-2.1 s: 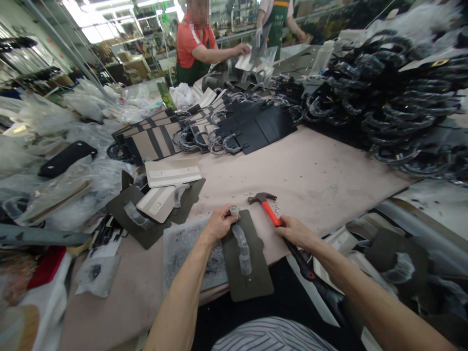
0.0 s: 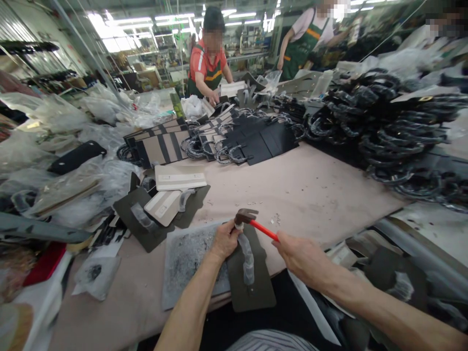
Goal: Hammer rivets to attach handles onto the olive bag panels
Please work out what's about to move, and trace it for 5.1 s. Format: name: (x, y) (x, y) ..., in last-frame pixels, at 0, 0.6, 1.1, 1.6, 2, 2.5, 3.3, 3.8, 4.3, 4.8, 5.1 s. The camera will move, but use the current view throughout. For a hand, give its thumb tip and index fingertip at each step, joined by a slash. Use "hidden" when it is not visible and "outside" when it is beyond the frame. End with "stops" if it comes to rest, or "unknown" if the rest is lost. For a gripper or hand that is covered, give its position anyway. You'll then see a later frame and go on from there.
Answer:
claw hammer with red and black handle: (279, 239) (274, 222) (274, 222) (274, 222) (274, 222) (274, 222) (274, 222) (286, 227) (285, 233) (287, 223) (279, 223)
metal rivet punch: (238, 226) (237, 224) (219, 225) (202, 225) (203, 226) (204, 225) (221, 214) (228, 219) (233, 219) (236, 222) (237, 224)
olive bag panel with wrapped handle: (249, 268) (247, 231) (249, 225) hidden hidden hidden hidden hidden hidden hidden hidden
olive bag panel with wrapped handle: (181, 177) (181, 177) (181, 177) (181, 177) (179, 180) (180, 181) (248, 265) stops
right hand: (275, 237)/(282, 244) (259, 233)/(256, 225) (248, 177)/(251, 176) (217, 186)/(218, 191) (187, 183)/(183, 174) (173, 175)/(175, 175) (257, 271)/(246, 261) (279, 239)/(267, 228) (280, 232)/(281, 231) (280, 224)/(284, 233) (275, 222)/(283, 229)

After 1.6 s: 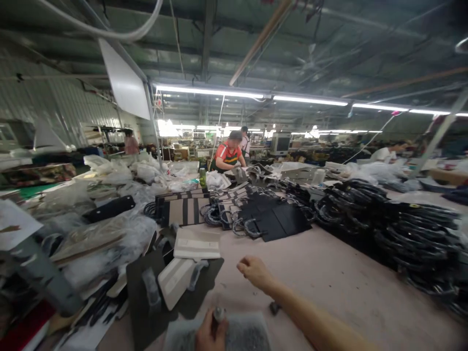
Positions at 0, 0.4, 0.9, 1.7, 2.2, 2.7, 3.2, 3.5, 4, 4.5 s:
claw hammer with red and black handle: (287, 327) (287, 327) (287, 327) (287, 327) (326, 350) outside (328, 339) (318, 334) (324, 348) outside
metal rivet punch: (218, 316) (219, 318) (220, 316) (244, 302) (250, 313) (256, 314) (261, 320) stops
olive bag panel with wrapped handle: (197, 244) (197, 246) (197, 247) outside outside outside outside outside outside outside
left hand: (225, 317)/(224, 312) (224, 324)/(226, 317) (225, 322)/(226, 315) (254, 308)/(248, 301) (259, 317)/(255, 311) (262, 320)/(263, 317) (265, 327)/(269, 325) (264, 328)/(268, 326) stops
right hand: (240, 262)/(241, 269) (208, 251)/(205, 240) (197, 240)/(198, 240) outside outside/(302, 342) outside (320, 335)/outside (315, 329)/(326, 343) (319, 350)/outside outside

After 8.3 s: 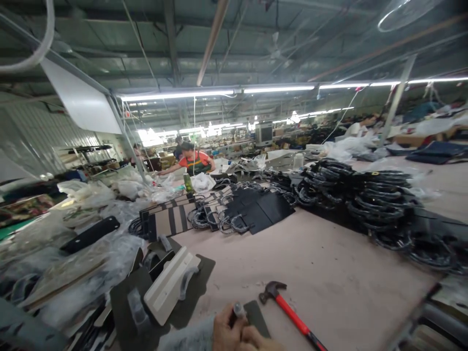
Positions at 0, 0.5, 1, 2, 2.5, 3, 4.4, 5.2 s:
claw hammer with red and black handle: (298, 321) (298, 321) (298, 321) (298, 321) (298, 321) (298, 321) (315, 261) (307, 340)
metal rivet punch: (238, 312) (217, 319) (197, 326) (210, 312) (216, 305) (233, 310) (239, 314) (239, 319)
olive bag panel with wrapped handle: (172, 284) (172, 284) (172, 284) (199, 294) outside outside outside outside
left hand: (247, 315)/(247, 318) (204, 323)/(200, 318) (203, 328)/(204, 324) (201, 325)/(200, 321) (225, 308)/(222, 302) (240, 314)/(237, 307) (243, 323)/(246, 319) (244, 324)/(246, 319)

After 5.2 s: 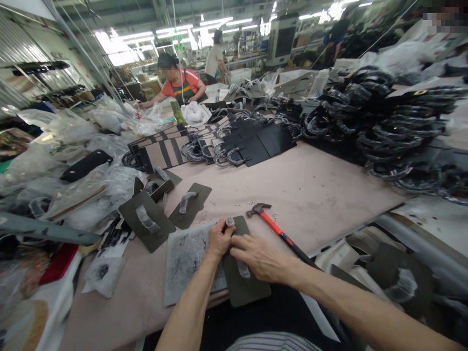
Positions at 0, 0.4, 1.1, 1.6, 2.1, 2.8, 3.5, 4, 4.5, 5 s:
claw hammer with red and black handle: (281, 233) (281, 233) (281, 233) (279, 232) (279, 240) (275, 219) (274, 225) stops
metal rivet punch: (229, 224) (207, 210) (225, 220) (227, 218) (232, 220) (233, 224) (231, 223) (192, 222) (193, 226) (193, 229)
olive bag panel with wrapped handle: (245, 263) (239, 260) (243, 261) (244, 259) (244, 261) (245, 262) (240, 239) hidden hidden hidden
left hand: (233, 227)/(235, 224) (215, 209)/(212, 208) (232, 222)/(230, 217) (233, 222)/(231, 217) (235, 225)/(238, 224) (234, 227)/(237, 224) (236, 225)/(237, 225) (201, 219)/(198, 218) unknown
right hand: (251, 257)/(236, 251) (239, 248)/(236, 246) (236, 245)/(237, 243) (266, 227)/(270, 221) (268, 226)/(271, 234) (269, 219)/(272, 224) (247, 241)/(239, 233) unknown

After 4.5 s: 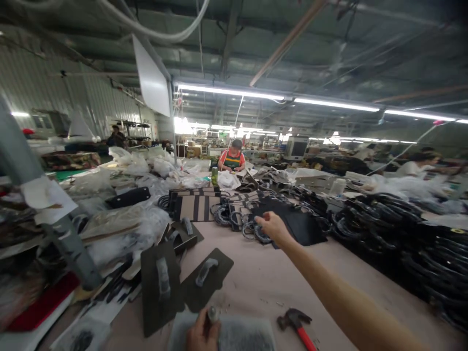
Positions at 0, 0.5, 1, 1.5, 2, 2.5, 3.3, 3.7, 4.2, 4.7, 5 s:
claw hammer with red and black handle: (309, 344) (309, 344) (309, 344) (309, 344) outside outside outside outside outside stops
metal rivet punch: (215, 309) (213, 314) (211, 312) (250, 308) (254, 313) (263, 318) (263, 319) (263, 321) (252, 309) (246, 296) (249, 313)
olive bag panel with wrapped handle: (207, 277) (207, 277) (270, 347) outside outside outside outside outside outside outside outside
right hand: (257, 215)/(260, 213) (212, 273)/(203, 268) (257, 303)/(258, 298) outside outside/(309, 348) outside unknown

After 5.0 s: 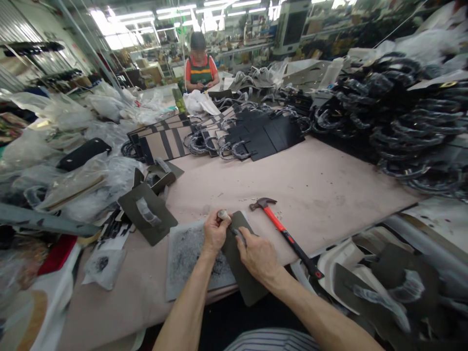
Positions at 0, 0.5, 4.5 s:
right hand: (238, 238)/(239, 233) (231, 239)/(236, 227) (147, 188)/(126, 175)

